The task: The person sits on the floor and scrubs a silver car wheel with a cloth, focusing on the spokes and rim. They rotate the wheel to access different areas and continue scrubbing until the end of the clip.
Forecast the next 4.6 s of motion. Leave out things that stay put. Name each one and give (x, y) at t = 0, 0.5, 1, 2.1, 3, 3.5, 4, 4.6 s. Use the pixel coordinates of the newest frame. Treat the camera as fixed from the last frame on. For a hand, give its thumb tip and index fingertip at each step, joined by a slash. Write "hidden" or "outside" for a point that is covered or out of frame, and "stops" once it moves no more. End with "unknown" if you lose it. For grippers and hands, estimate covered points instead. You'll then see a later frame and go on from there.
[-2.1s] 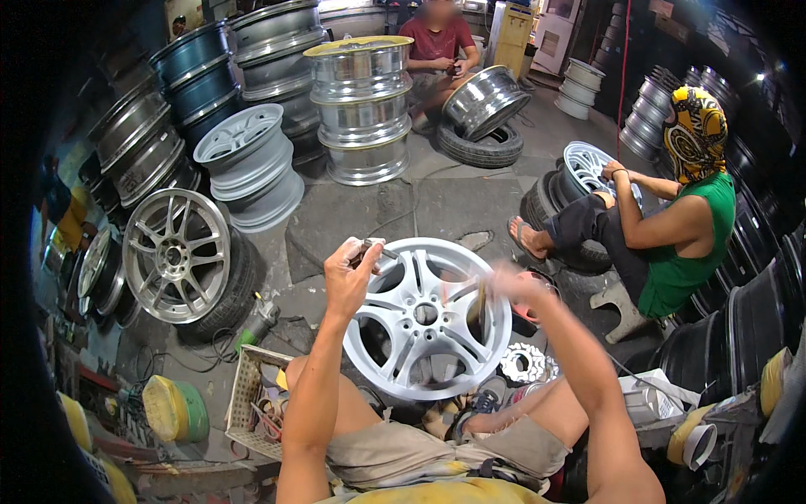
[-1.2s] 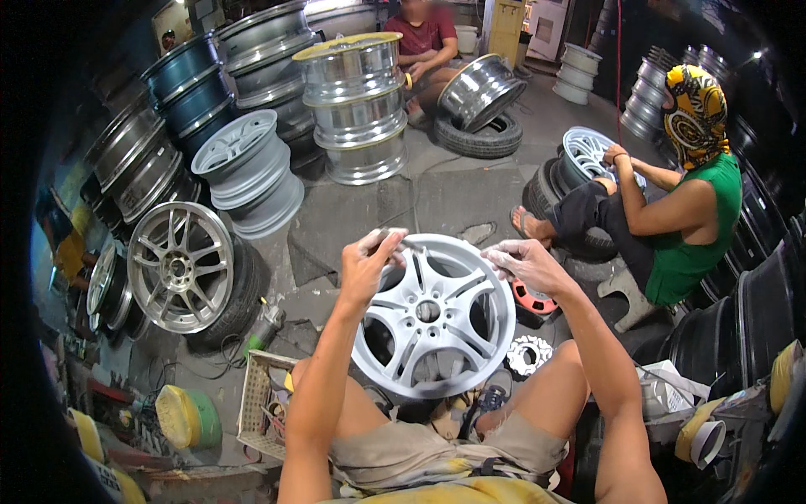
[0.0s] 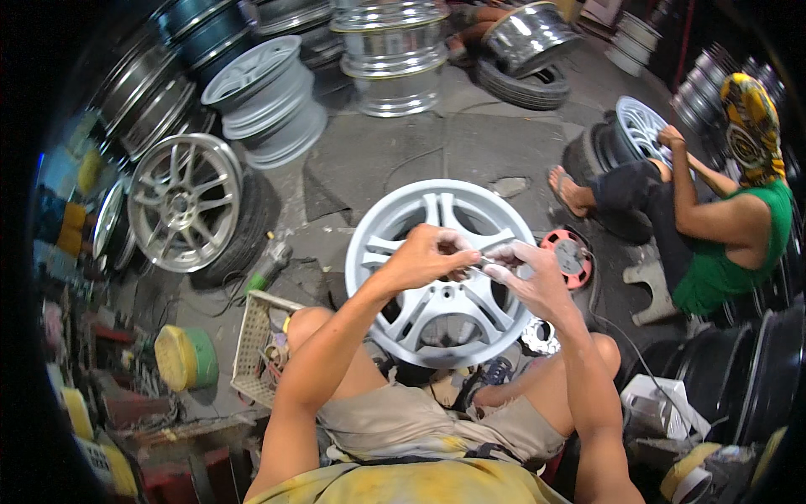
small rolled gray sanding cloth: (481, 261) (485, 275) (487, 274) (482, 252) (473, 239) (479, 273) stops
left hand: (478, 256)/(472, 263) (480, 270)/(468, 281) (482, 267)/(467, 283) (476, 253)/(475, 264) (461, 232)/(462, 247) (404, 209)/(396, 208) (385, 207)/(379, 208) (394, 207)/(387, 208)
right hand: (493, 271)/(494, 261) (493, 276)/(493, 268) (491, 274)/(490, 275) (494, 256)/(484, 249) (485, 253)/(485, 228) (484, 273)/(486, 270) stops

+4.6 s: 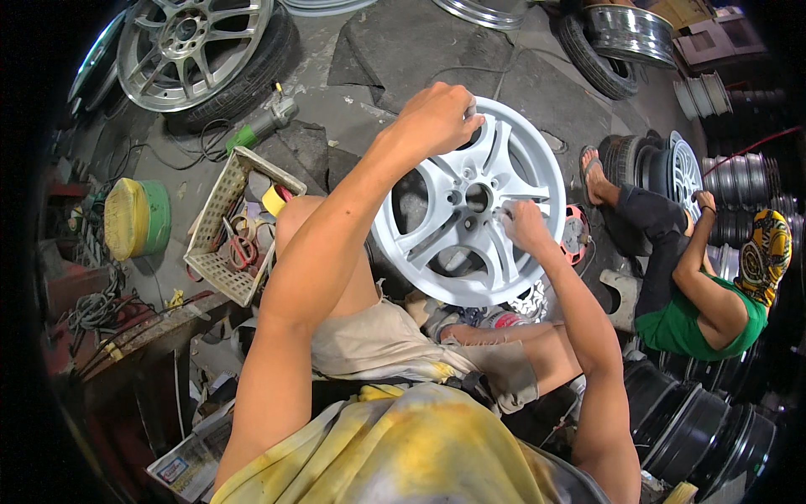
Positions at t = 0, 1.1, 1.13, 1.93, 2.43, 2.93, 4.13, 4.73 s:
small rolled gray sanding cloth: (501, 210) (492, 220) (490, 220) (485, 222) (473, 219) (512, 185) (500, 182) (495, 174)
left hand: (482, 120)/(465, 114) (475, 113)/(460, 109) (474, 114)/(459, 109) (463, 112)/(451, 108) (465, 124)/(453, 117) (468, 133)/(455, 129) stops
right hand: (509, 216)/(509, 215) (498, 230)/(498, 228) (497, 229)/(498, 227) (484, 228)/(489, 225) (475, 220)/(478, 220) (515, 182)/(517, 182) (504, 189)/(505, 191) (493, 175)/(496, 176)

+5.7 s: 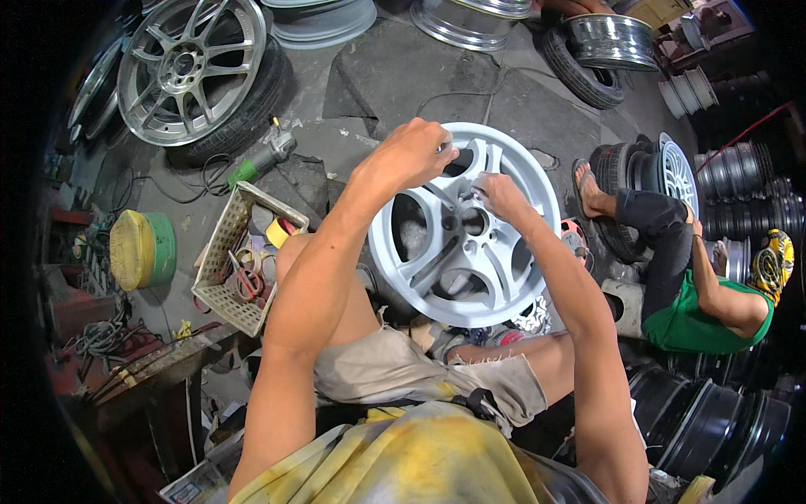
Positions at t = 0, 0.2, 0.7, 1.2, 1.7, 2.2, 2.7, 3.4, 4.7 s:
small rolled gray sanding cloth: (475, 190) (473, 190) (470, 193) (463, 219) (456, 219) (460, 219) (453, 222) (467, 236) (463, 223)
right hand: (484, 194)/(481, 192) (483, 195)/(483, 194) (474, 197)/(476, 196) (471, 218)/(473, 218) (456, 223)/(460, 226) (472, 227)/(474, 228) (462, 227)/(466, 231) (471, 248)/(472, 245) (474, 225)/(470, 221)

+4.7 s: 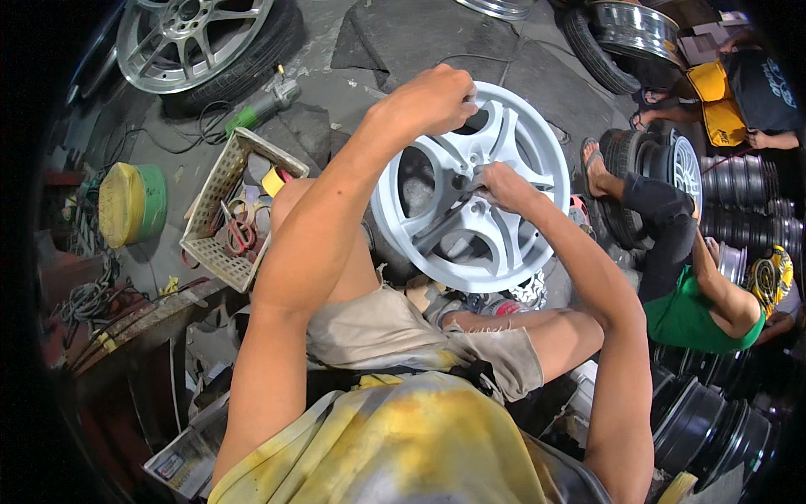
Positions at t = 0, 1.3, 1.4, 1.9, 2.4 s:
silver-white five-spoke car wheel: (480, 183) (502, 191) (497, 190) (488, 184) (520, 212)
small rolled gray sanding cloth: (472, 185) (597, 253) (579, 280) (542, 320) (587, 267)
left hand: (474, 107)/(465, 102) (476, 155)/(459, 146) (471, 186)/(456, 177) (441, 276)/(425, 262) (482, 240)/(466, 223)
right hand: (484, 188)/(480, 184) (601, 261)/(599, 258) (582, 284)/(581, 280) (539, 322)/(540, 319) (584, 269)/(585, 264)

